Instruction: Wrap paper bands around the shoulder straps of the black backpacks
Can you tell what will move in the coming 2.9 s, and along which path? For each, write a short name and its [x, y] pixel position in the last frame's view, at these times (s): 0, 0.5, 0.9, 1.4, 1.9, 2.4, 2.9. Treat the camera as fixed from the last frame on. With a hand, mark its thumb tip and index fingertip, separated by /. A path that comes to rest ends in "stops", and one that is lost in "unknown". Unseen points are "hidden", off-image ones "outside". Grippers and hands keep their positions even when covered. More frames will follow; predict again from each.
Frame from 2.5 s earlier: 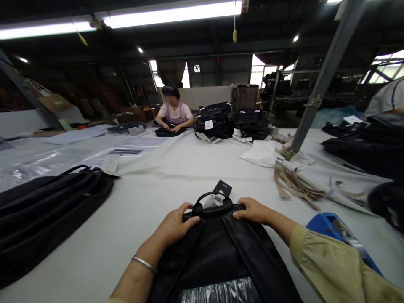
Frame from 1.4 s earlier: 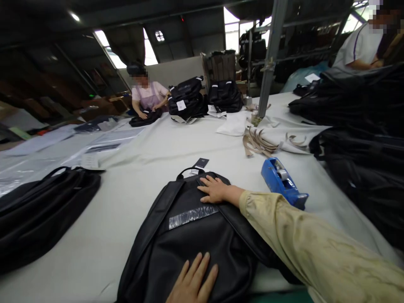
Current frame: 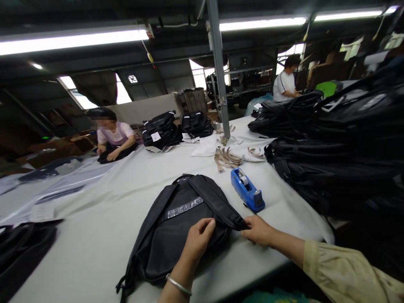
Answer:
black backpack: [183, 223] [191, 224] [189, 226] [188, 228] [187, 231] [188, 231] [192, 224]
left hand: [215, 224]/[216, 224] [199, 178]/[208, 177] [191, 175]/[197, 172] [191, 177]/[198, 175] [187, 174]/[197, 173] [176, 169]/[188, 165] [179, 163]/[182, 165]
right hand: [242, 231]/[243, 232] [216, 195]/[218, 202] [205, 194]/[207, 198] [200, 190]/[200, 193] [197, 187]/[197, 191] [195, 190]/[195, 191] [204, 203]/[204, 199]

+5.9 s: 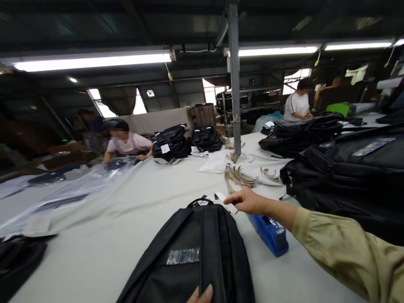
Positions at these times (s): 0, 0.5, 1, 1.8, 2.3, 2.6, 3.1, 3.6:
black backpack: hidden [189, 287] [190, 286] [183, 292] [181, 300] outside outside [182, 301]
white and brown paper band: [227, 203] [269, 290] [251, 290] [225, 289] [206, 293] [204, 294] [201, 292] [213, 292]
right hand: [236, 207]/[223, 203] [244, 286]/[232, 282] unknown

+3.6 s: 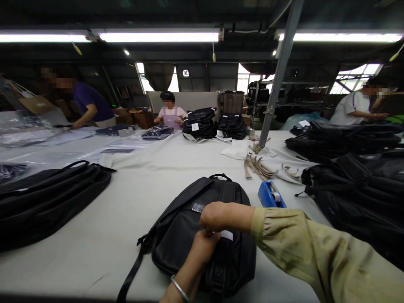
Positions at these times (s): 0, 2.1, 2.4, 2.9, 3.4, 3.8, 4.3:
black backpack: [202, 231] hidden [206, 225] [202, 224] [203, 224] stops
piece of clear tape: hidden [289, 223] [278, 233] [224, 231] [222, 229] [225, 230] [226, 228]

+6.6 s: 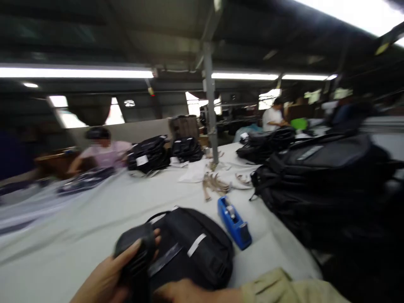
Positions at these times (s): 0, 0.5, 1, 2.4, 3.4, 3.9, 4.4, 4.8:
black backpack: [186, 252] [187, 250] [187, 248] [168, 296] outside outside [167, 289] [161, 297]

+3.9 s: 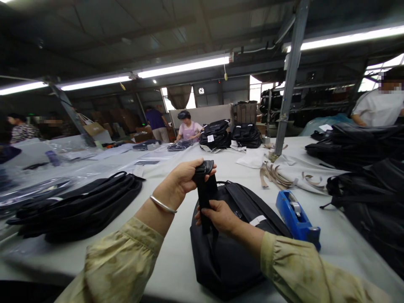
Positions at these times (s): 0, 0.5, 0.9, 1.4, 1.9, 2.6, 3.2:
left hand: [205, 160]/[212, 163] [204, 229]/[205, 235] [190, 215]/[194, 214] unknown
right hand: [201, 209]/[200, 210] [217, 214]/[214, 208] [218, 221]/[214, 206] [210, 211]/[211, 220] [209, 210]/[208, 222] [212, 219]/[217, 222] [211, 217]/[213, 212]

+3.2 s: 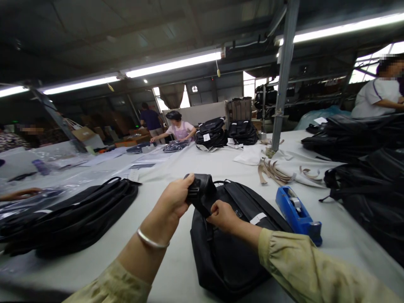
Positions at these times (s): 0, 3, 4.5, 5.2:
black backpack: [237, 238] [237, 232] [223, 216] [216, 196]
white and brown paper band: hidden [242, 237] [236, 237] [207, 225]
left hand: [194, 176]/[196, 180] [220, 239]/[222, 240] [199, 219]/[206, 225] [197, 192]/[199, 196]
right hand: [211, 219]/[212, 214] [238, 224]/[241, 223] [242, 242]/[242, 239] [209, 230]/[207, 231]

